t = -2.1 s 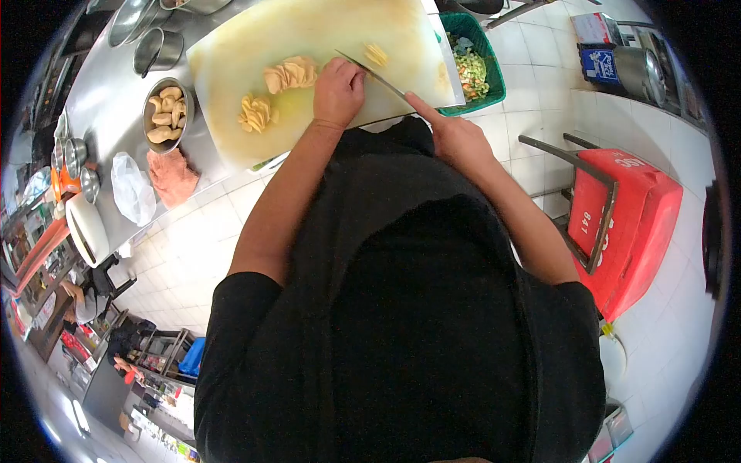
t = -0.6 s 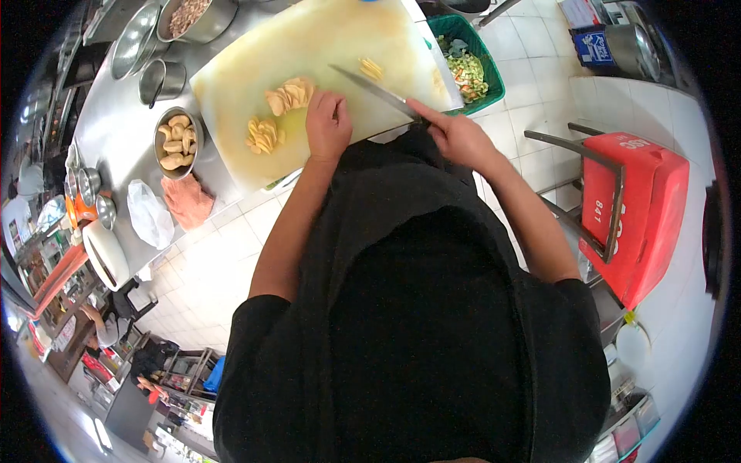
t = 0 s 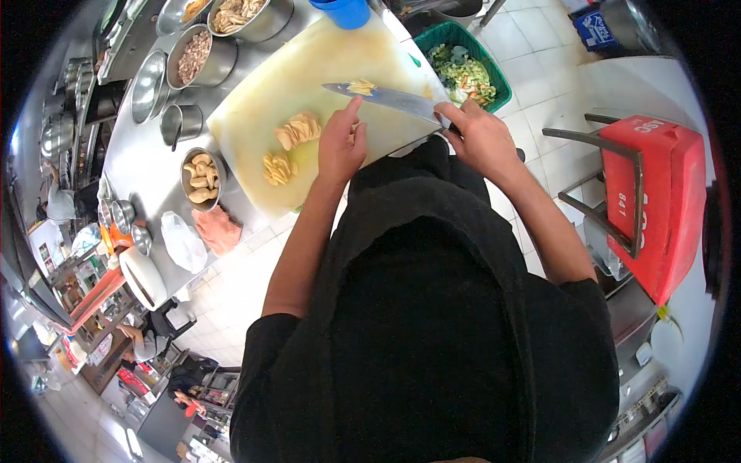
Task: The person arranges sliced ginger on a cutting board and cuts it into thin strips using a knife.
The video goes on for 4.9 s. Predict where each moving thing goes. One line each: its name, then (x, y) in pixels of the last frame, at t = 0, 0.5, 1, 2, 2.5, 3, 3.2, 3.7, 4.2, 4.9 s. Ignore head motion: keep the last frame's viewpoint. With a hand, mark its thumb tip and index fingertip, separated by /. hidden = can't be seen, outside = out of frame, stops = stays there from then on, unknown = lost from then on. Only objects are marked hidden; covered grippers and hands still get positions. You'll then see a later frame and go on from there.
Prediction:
large kitchen knife with black handle: (405, 103) (425, 107) (451, 112) (374, 127) (377, 137) (371, 130) (377, 129) (390, 124) (391, 122) (396, 121)
small stack of ginger slices: hidden hidden hidden hidden hidden hidden hidden hidden (287, 138) (350, 119)
left hand: (362, 126)/(362, 100) (367, 115)/(379, 89) (355, 108)/(358, 78) (262, 160)/(251, 146) (281, 145)/(278, 128) (285, 147)/(282, 138) (283, 146)/(281, 138) (286, 147)/(282, 141) (287, 137)/(283, 135) (346, 130)/(350, 119)
right hand: (451, 132)/(440, 110) (472, 135)/(471, 123) (500, 158)/(500, 143) (411, 158)/(405, 143) (405, 185)/(405, 169) (402, 173)/(402, 154) (408, 165)/(406, 146) (423, 159)/(420, 141) (428, 157)/(424, 139) (434, 155)/(428, 135)

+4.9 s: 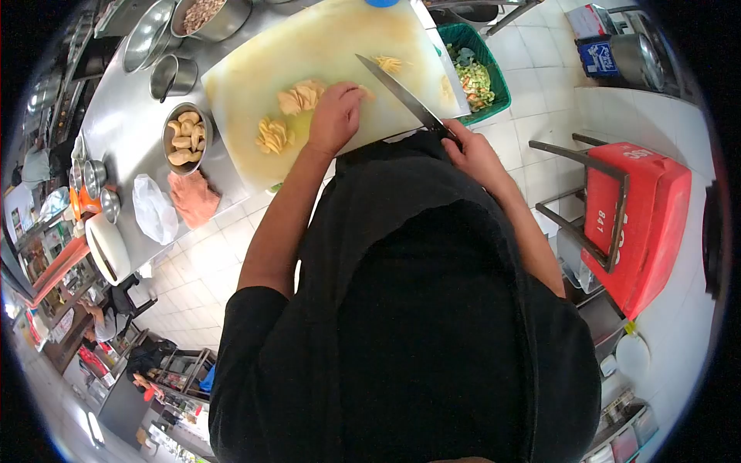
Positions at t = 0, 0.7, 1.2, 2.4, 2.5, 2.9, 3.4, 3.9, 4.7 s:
large kitchen knife with black handle: (411, 102) (412, 104) (410, 103) (400, 112) (398, 110) (402, 111) (412, 118) (408, 116) (406, 112)
right hand: (444, 142)/(441, 122) (445, 143)/(441, 125) (452, 145)/(433, 109) (445, 150)/(414, 116) (442, 146)/(412, 113) (444, 147)/(412, 113) (459, 159)/(427, 123) (455, 157)/(423, 121) (454, 148)/(421, 117)

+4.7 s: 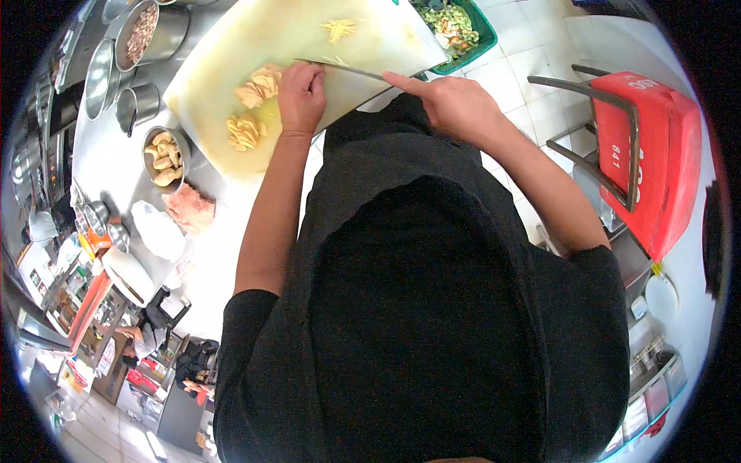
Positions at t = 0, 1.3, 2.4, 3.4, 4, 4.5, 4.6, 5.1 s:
right hand: (433, 102)/(386, 76) (439, 111)/(393, 80) (447, 115)/(396, 81) (454, 116)/(403, 85) (446, 112)/(398, 84) (430, 104)/(391, 75) (432, 104)/(393, 74) (439, 109)/(396, 80)

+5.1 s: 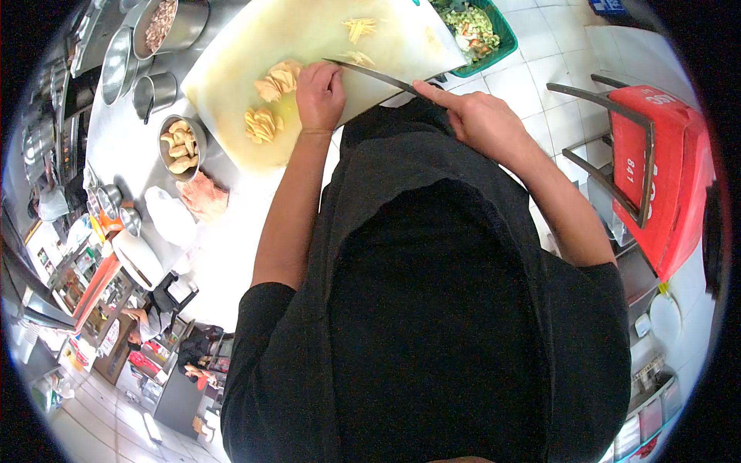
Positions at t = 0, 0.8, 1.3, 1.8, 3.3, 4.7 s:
large kitchen knife with black handle: (395, 82) (396, 83) (399, 79) (394, 86) (435, 29) (365, 84)
left hand: (337, 72)/(339, 69) (338, 72)/(338, 71) (338, 79)/(338, 74) (339, 77)/(339, 74) (372, 54)/(380, 20) (262, 97)/(256, 78)
right hand: (456, 113)/(414, 82) (459, 115)/(414, 83) (460, 112)/(417, 79) (463, 123)/(413, 86) (493, 58)/(464, 21) (412, 124)/(410, 108)

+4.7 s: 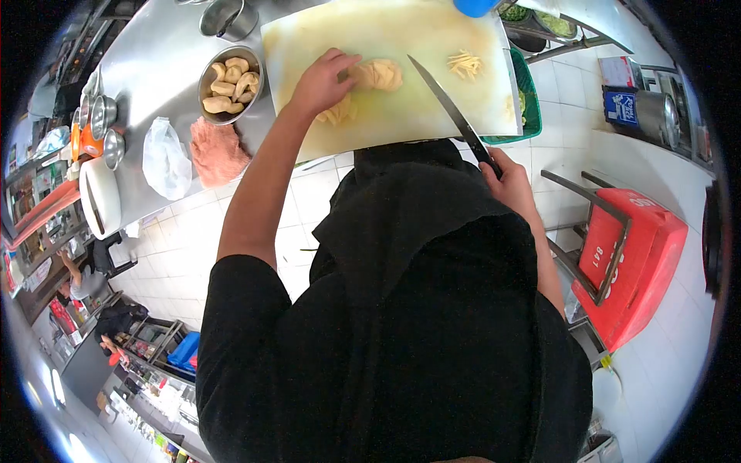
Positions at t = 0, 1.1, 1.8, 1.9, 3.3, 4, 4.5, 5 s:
large kitchen knife with black handle: (456, 117) (476, 114) (483, 117) (484, 118) (490, 127) hidden hidden (477, 115)
left hand: (353, 79)/(358, 59) (437, 99)/(432, 91) (436, 94)/(435, 90) stops
right hand: (482, 165)/(482, 152) (500, 156)/(496, 130) (511, 158)/(496, 121) (514, 162)/(496, 124) (520, 170)/(499, 129) (514, 169)/(493, 131) (507, 161)/(487, 123) (515, 168)/(494, 128)

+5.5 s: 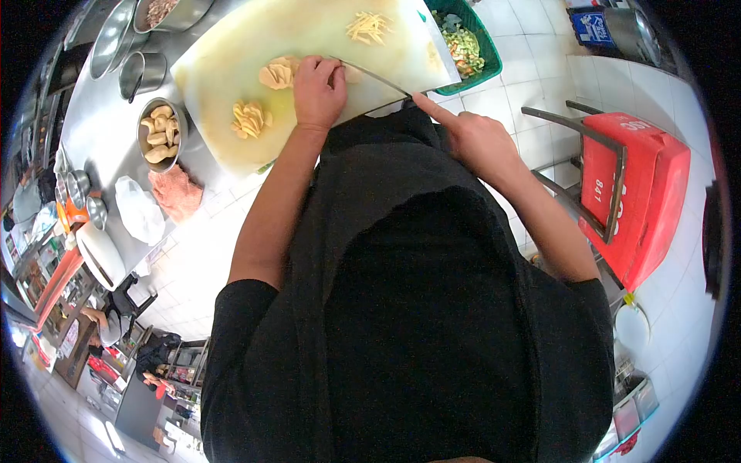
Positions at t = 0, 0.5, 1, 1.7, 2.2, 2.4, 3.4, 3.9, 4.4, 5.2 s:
large kitchen knife with black handle: (394, 87) (389, 85) (382, 83) (373, 78) (381, 83) (371, 79) (364, 78) (371, 83) (364, 75) (362, 79)
right hand: (455, 132)/(415, 95) (455, 135)/(409, 92) (442, 129)/(400, 88) (429, 118)/(389, 81) (446, 136)/(398, 92) (433, 125)/(389, 86) (423, 118)/(381, 79) (433, 133)/(386, 91) (423, 122)/(383, 80) (420, 124)/(379, 84)

